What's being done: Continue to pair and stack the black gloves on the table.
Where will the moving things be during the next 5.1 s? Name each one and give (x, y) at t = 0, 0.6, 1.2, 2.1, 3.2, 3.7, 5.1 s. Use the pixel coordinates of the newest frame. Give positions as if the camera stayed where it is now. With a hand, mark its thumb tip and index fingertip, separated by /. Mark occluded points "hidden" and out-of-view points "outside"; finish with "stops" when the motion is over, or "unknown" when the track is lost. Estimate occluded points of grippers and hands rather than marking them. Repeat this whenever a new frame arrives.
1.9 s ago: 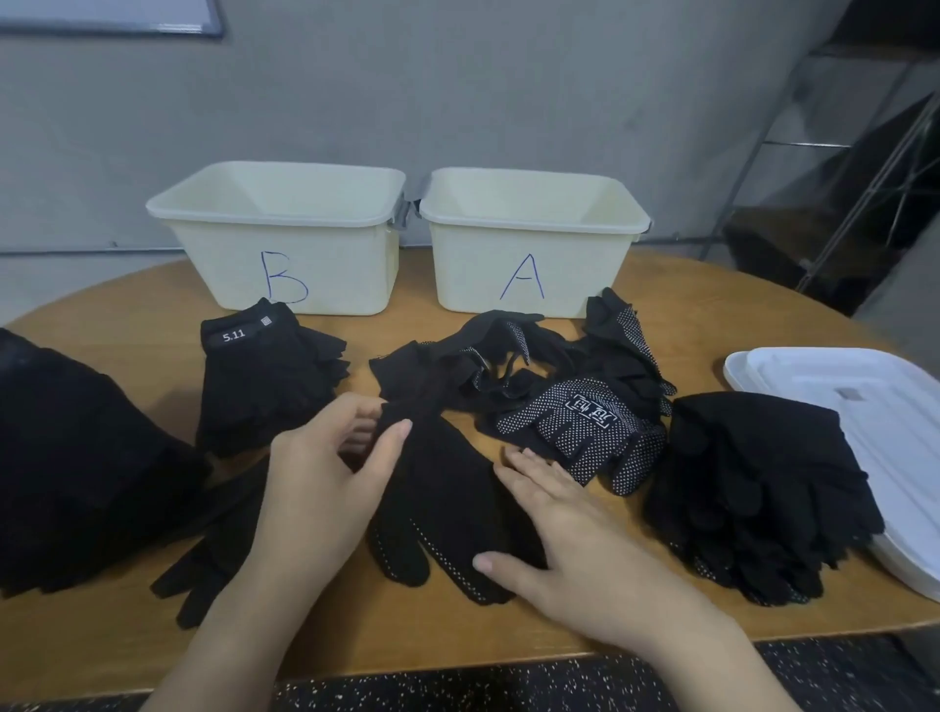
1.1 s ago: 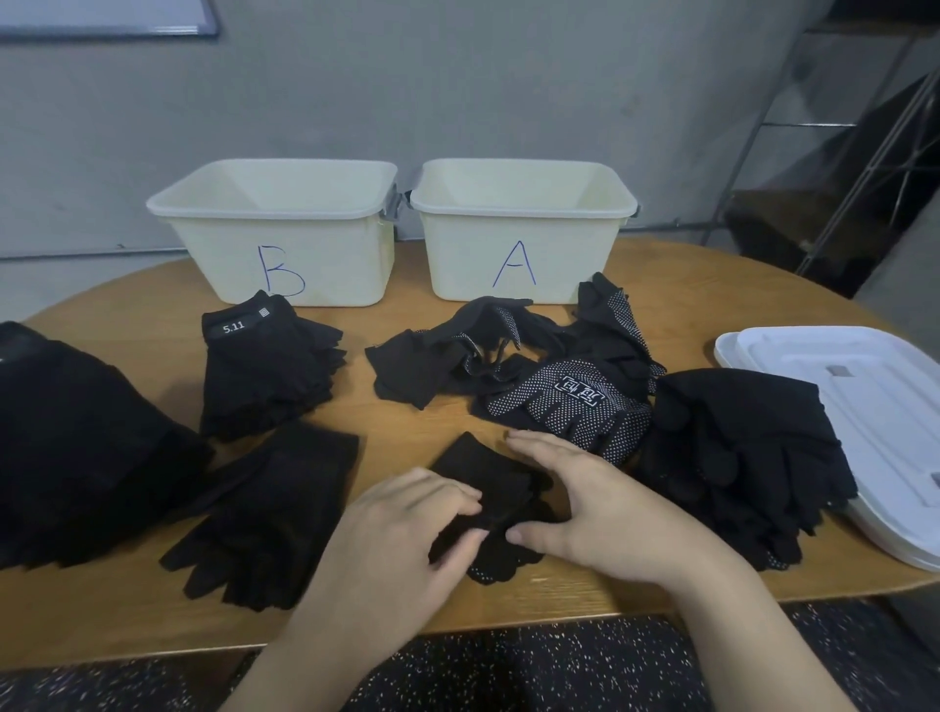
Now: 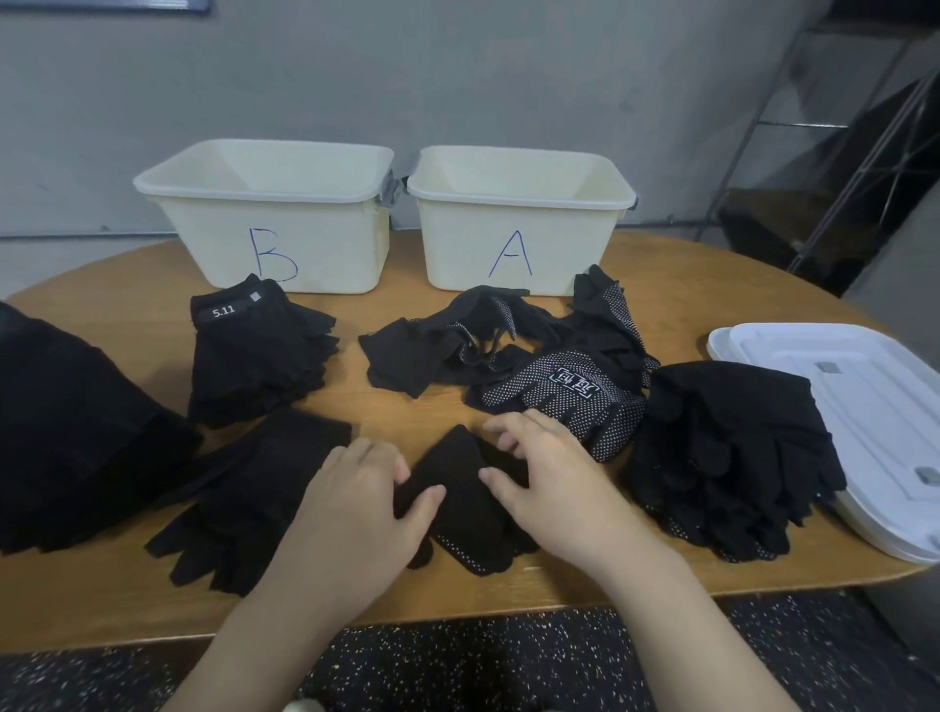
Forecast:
pair of black dotted gloves: (467, 502) (474, 478) (698, 446) (767, 405) (736, 428) stops
black dotted glove with white logo: (570, 391) (570, 391) (570, 391) (570, 391) (570, 391) (558, 382) (408, 477)
left hand: (442, 484)/(410, 489) (452, 443)/(446, 426) (665, 432)/(678, 417) (693, 366)/(685, 375) (613, 427)/(618, 354) (364, 459)/(372, 404) (359, 387)/(446, 428)
right hand: (479, 466)/(479, 423) (488, 455)/(485, 433) (747, 449)/(732, 433) (832, 376)/(829, 389) (795, 394)/(765, 353) (506, 430)/(533, 380) (427, 423)/(408, 424)

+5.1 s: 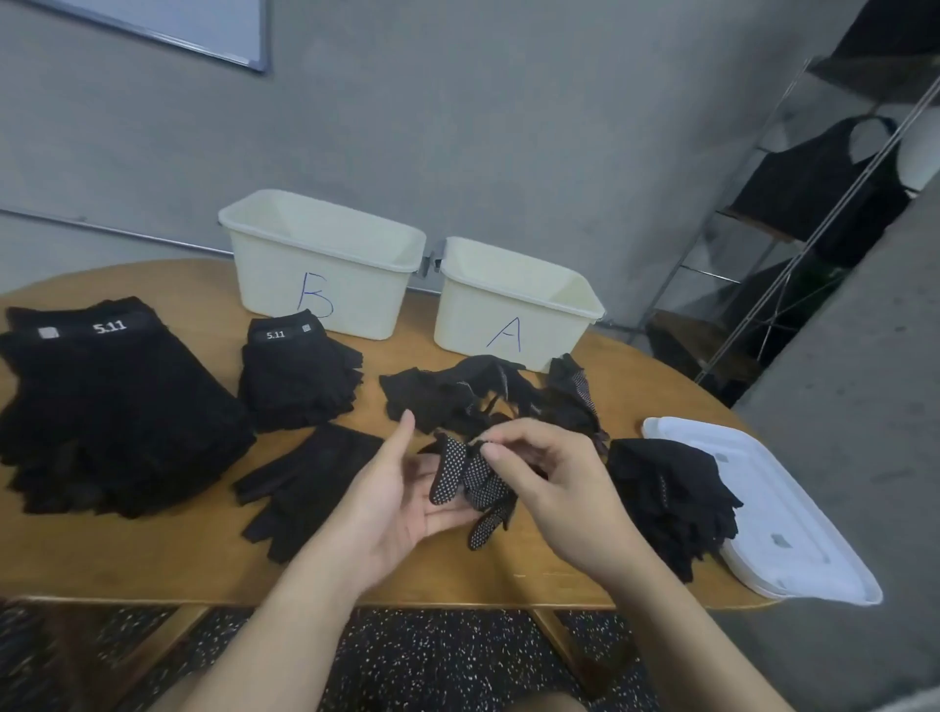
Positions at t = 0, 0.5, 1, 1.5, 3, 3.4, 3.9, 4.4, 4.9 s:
black dotted glove with white logo: (473, 482) (460, 485) (444, 530) (443, 525) (465, 511) (501, 543) stops
black full-finger glove: hidden hidden hidden hidden (531, 360) (436, 399) (399, 451) (451, 473) (447, 477)
left hand: (422, 416)/(474, 458) (451, 465)/(465, 441) (422, 475)/(421, 473) (458, 508)/(465, 452) (466, 488)/(447, 431) (432, 427)/(448, 426) (402, 424)/(414, 416) (455, 451)/(469, 433) (431, 420)/(421, 452)
right hand: (489, 447)/(475, 445) (491, 460)/(490, 437) (477, 493)/(476, 514) (477, 485)/(482, 479) (592, 355)/(580, 343) (487, 403)/(471, 390) (431, 453)/(425, 447) (488, 447)/(471, 459) (475, 454)/(472, 475)

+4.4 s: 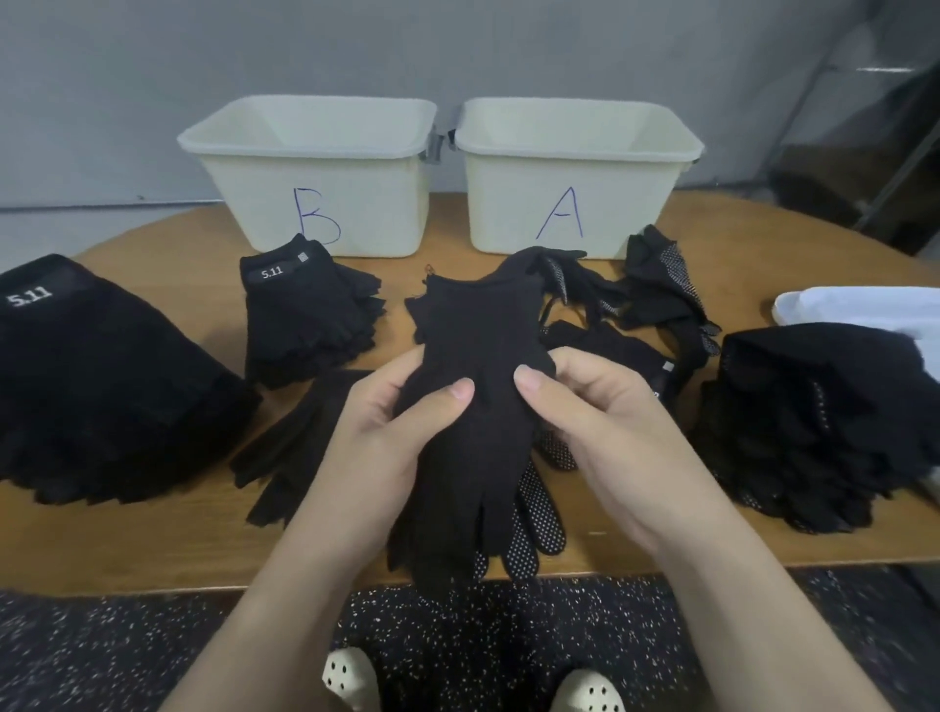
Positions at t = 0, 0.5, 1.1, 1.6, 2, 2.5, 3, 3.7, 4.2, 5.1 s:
black full-finger glove: (473, 418) (467, 425) (469, 445) (451, 464) (451, 452) (464, 473) (479, 447) (487, 466) (486, 464) (480, 482)
left hand: (471, 388)/(493, 359) (431, 351)/(433, 393) (427, 343)/(447, 374) (403, 377)/(433, 391) (418, 399)/(435, 396) (439, 418)/(463, 408) (447, 404)/(434, 403) (444, 406)/(441, 412) (441, 410)/(436, 418) (434, 386)/(423, 398)
right hand: (519, 377)/(504, 394) (503, 388)/(500, 420) (509, 390)/(476, 388) (545, 367)/(488, 412) (528, 384)/(485, 420) (505, 424)/(535, 460) (516, 386)/(520, 414) (524, 390)/(530, 400) (518, 385)/(521, 388) (505, 404)/(528, 420)

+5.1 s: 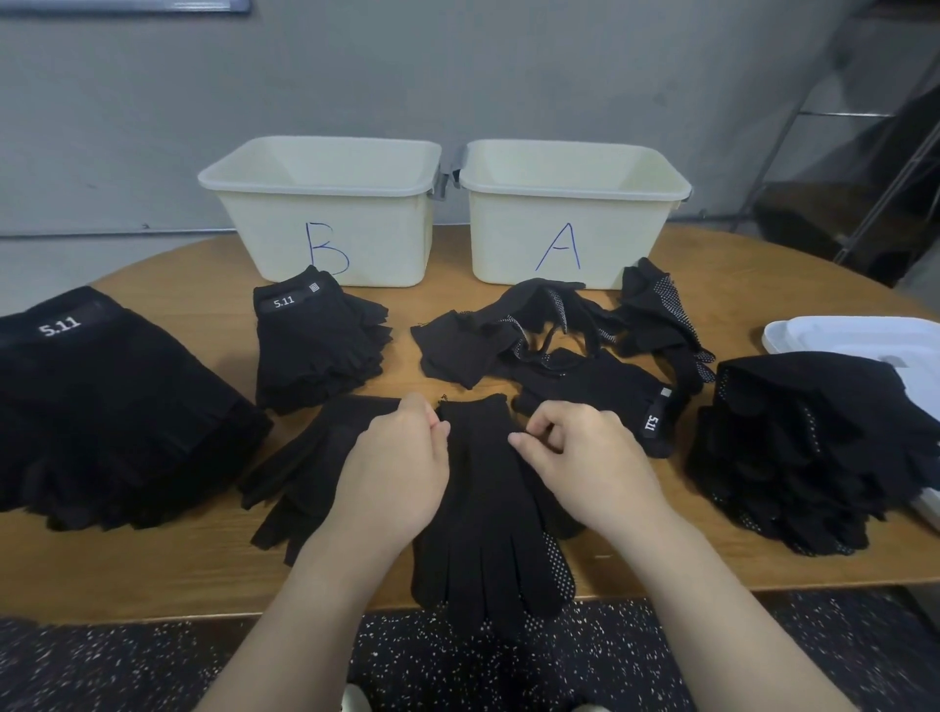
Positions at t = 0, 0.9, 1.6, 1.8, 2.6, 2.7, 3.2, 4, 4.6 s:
black dotted glove with white logo: (557, 561) (557, 561) hidden hidden (470, 512) (472, 509) (480, 500) (488, 487) (527, 498)
black full-finger glove: (488, 506) (494, 504) (496, 505) (499, 502) (472, 492) (473, 492) (476, 474) (496, 467) (527, 493)
left hand: (442, 412)/(431, 424) (462, 431)/(440, 421) (462, 430)/(440, 421) (462, 428)/(440, 417) (460, 489)/(448, 440) (447, 463)/(439, 432) (456, 442)/(442, 427) (436, 413)/(433, 411) (518, 465)/(507, 448)
right hand: (511, 429)/(534, 445) (527, 524)/(553, 537) (541, 504)/(557, 532) (546, 515)/(557, 537) (469, 510)/(498, 431) (484, 507)/(495, 428) (485, 453)/(485, 404) (508, 493)/(541, 417) (572, 500)/(557, 450)

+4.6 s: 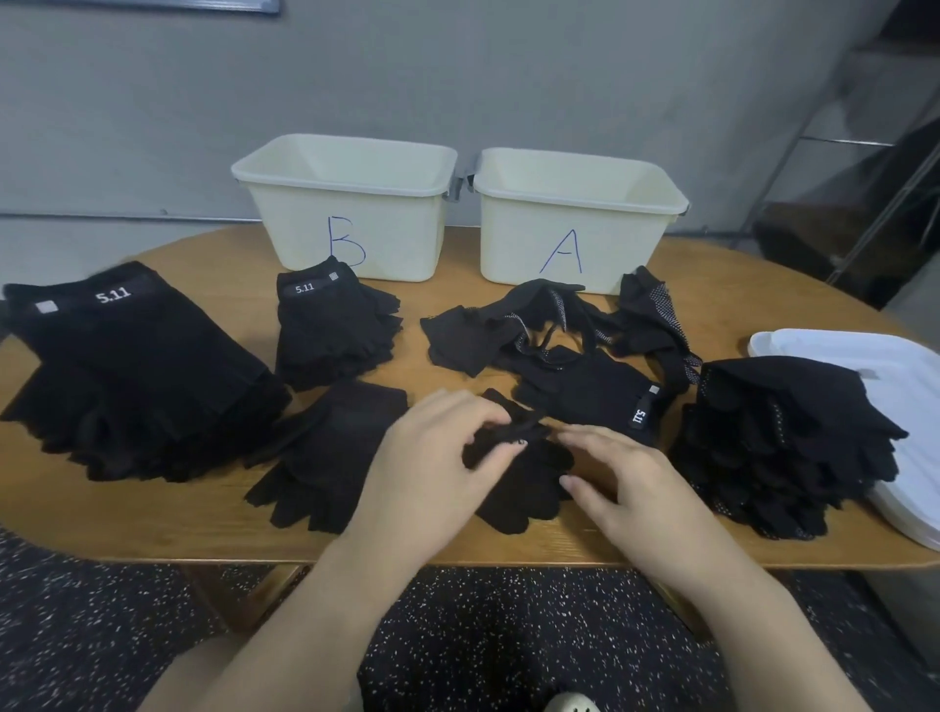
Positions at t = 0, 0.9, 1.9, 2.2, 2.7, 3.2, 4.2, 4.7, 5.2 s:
black dotted glove with white logo: (521, 473) (531, 483) (534, 480) (566, 466) (810, 433) (867, 368) (829, 388) (782, 413) (782, 413)
black full-finger glove: (521, 470) (530, 478) (533, 477) (564, 463) (805, 427) (865, 363) (829, 383) (782, 408) (782, 408)
plain black fingerless glove: (326, 452) (326, 452) (326, 452) (326, 452) (326, 452) (326, 452) (326, 452) (326, 452) (306, 437)
left hand: (515, 442)/(506, 426) (527, 461)/(530, 406) (533, 454)/(524, 446) (568, 424)/(577, 403) (765, 411)/(793, 398) (833, 353)/(822, 384) (829, 367)/(813, 314) (765, 404)/(750, 349) (426, 426)/(424, 385)
right hand: (562, 479)/(551, 435) (546, 468)/(531, 439) (546, 453)/(554, 370) (579, 436)/(590, 426) (844, 395)/(842, 372) (916, 333)/(896, 326) (869, 358)/(861, 337) (860, 387)/(810, 342) (570, 414)/(592, 381)

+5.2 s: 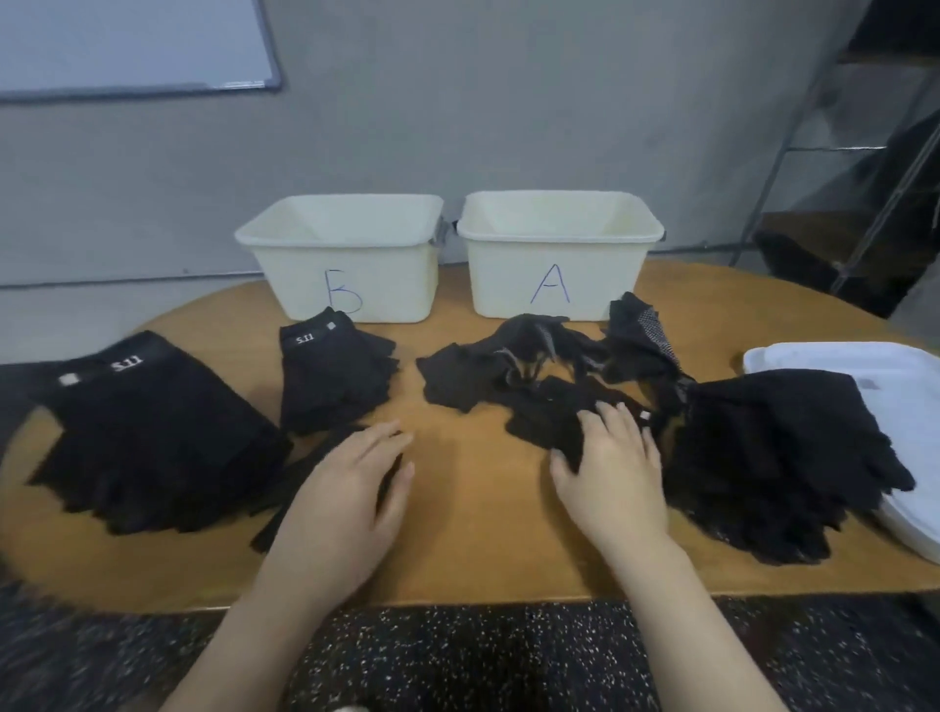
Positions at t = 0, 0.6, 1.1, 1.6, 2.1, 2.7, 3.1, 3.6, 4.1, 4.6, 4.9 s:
black fingerless 5.11 glove: (570, 414) (539, 416) (458, 428) (414, 406) (421, 455) (428, 489) (457, 517) (408, 506) (395, 496) stops
plain black fingerless glove: (308, 482) (385, 462) (385, 524) (385, 524) (385, 524) (385, 524) (385, 524) hidden hidden hidden hidden
left hand: (414, 467)/(413, 426) (457, 484)/(440, 430) (423, 433)/(424, 410) (376, 417)/(388, 393) (395, 461)/(393, 401) (402, 456)/(418, 464) (411, 471)/(442, 467) (365, 460)/(399, 467) (332, 467)/(328, 524) (339, 477)/(323, 531) (329, 477)/(321, 485)
right hand: (558, 445)/(580, 411) (542, 420)/(542, 431) (485, 391)/(455, 409) (483, 380)/(441, 403) (434, 433)/(412, 447) (481, 438)/(455, 426) (457, 456)/(459, 460) (406, 437)/(444, 462) (397, 421)/(406, 425) (401, 429)/(410, 424) (401, 431)/(414, 417)

